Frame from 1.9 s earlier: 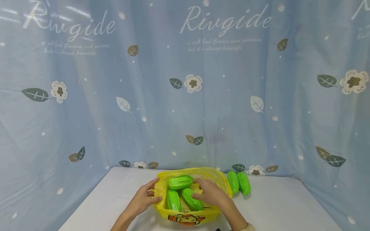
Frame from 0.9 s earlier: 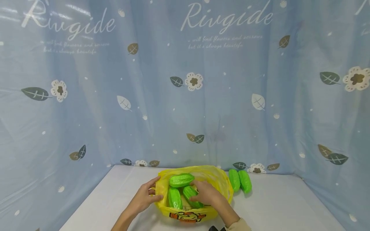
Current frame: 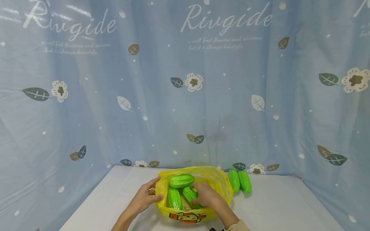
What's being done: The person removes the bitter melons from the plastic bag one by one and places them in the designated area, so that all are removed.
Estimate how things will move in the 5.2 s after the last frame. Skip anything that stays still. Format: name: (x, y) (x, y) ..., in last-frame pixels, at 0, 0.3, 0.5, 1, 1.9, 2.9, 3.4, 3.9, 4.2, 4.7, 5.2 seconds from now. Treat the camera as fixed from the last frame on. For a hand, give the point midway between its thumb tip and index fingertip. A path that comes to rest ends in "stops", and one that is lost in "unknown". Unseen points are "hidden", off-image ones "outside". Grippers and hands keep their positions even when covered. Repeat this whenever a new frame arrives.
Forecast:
green bitter melon: (193, 198) (192, 197) (193, 197) (196, 196) (203, 194) (214, 190) (222, 188) (229, 185) (233, 184) (242, 184) (249, 183)
right hand: (189, 199) (189, 199) (189, 199) (192, 198) (199, 194) (210, 190) (219, 187) (227, 184) (231, 183) (240, 182) (248, 181)

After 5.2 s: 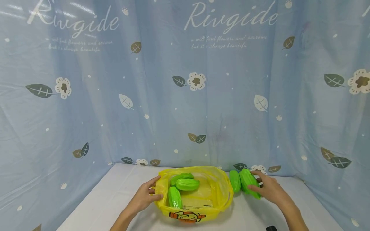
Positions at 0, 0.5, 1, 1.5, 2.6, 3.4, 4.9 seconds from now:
green bitter melon: (250, 184) (255, 181) stops
right hand: (249, 182) (254, 179) (259, 178) (259, 180) (258, 182) (260, 182) (236, 173)

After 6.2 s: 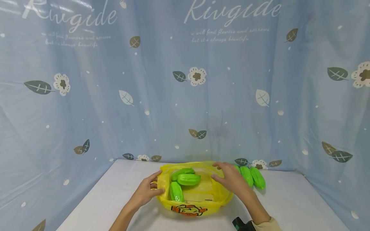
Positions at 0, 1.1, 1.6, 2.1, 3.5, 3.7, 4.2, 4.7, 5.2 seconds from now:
right hand: (211, 173) (196, 179) (192, 181) (188, 181) (189, 186) stops

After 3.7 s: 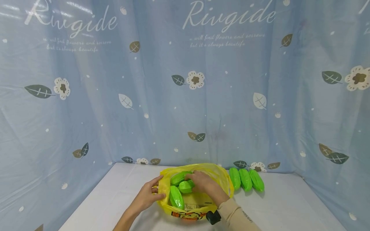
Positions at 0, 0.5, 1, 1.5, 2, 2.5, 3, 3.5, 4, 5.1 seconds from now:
green bitter melon: (187, 186) (187, 186) (187, 186) (186, 186) (188, 185) (194, 180) (202, 174) (209, 174) (216, 175) (232, 182)
right hand: (188, 188) (188, 188) (187, 188) (187, 189) (189, 187) (193, 182) (201, 176) (208, 175) (215, 176) (232, 182)

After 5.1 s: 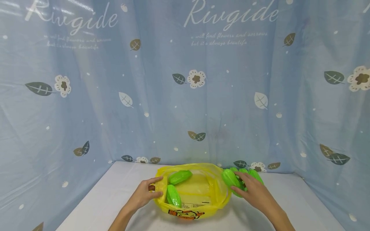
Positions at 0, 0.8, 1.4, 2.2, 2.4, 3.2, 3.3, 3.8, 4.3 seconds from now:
green bitter melon: (232, 182) (239, 191) (241, 197) (241, 205) stops
right hand: (233, 182) (239, 190) (240, 194) (239, 202) (239, 203) (240, 201) (240, 201) (241, 201) (242, 196)

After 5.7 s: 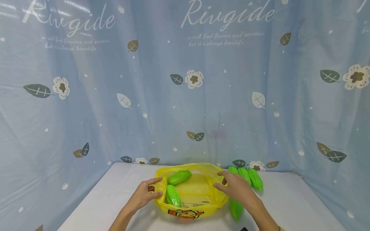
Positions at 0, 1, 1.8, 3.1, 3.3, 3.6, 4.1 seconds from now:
right hand: (214, 183) (197, 186) (185, 193) (170, 196) (170, 196) stops

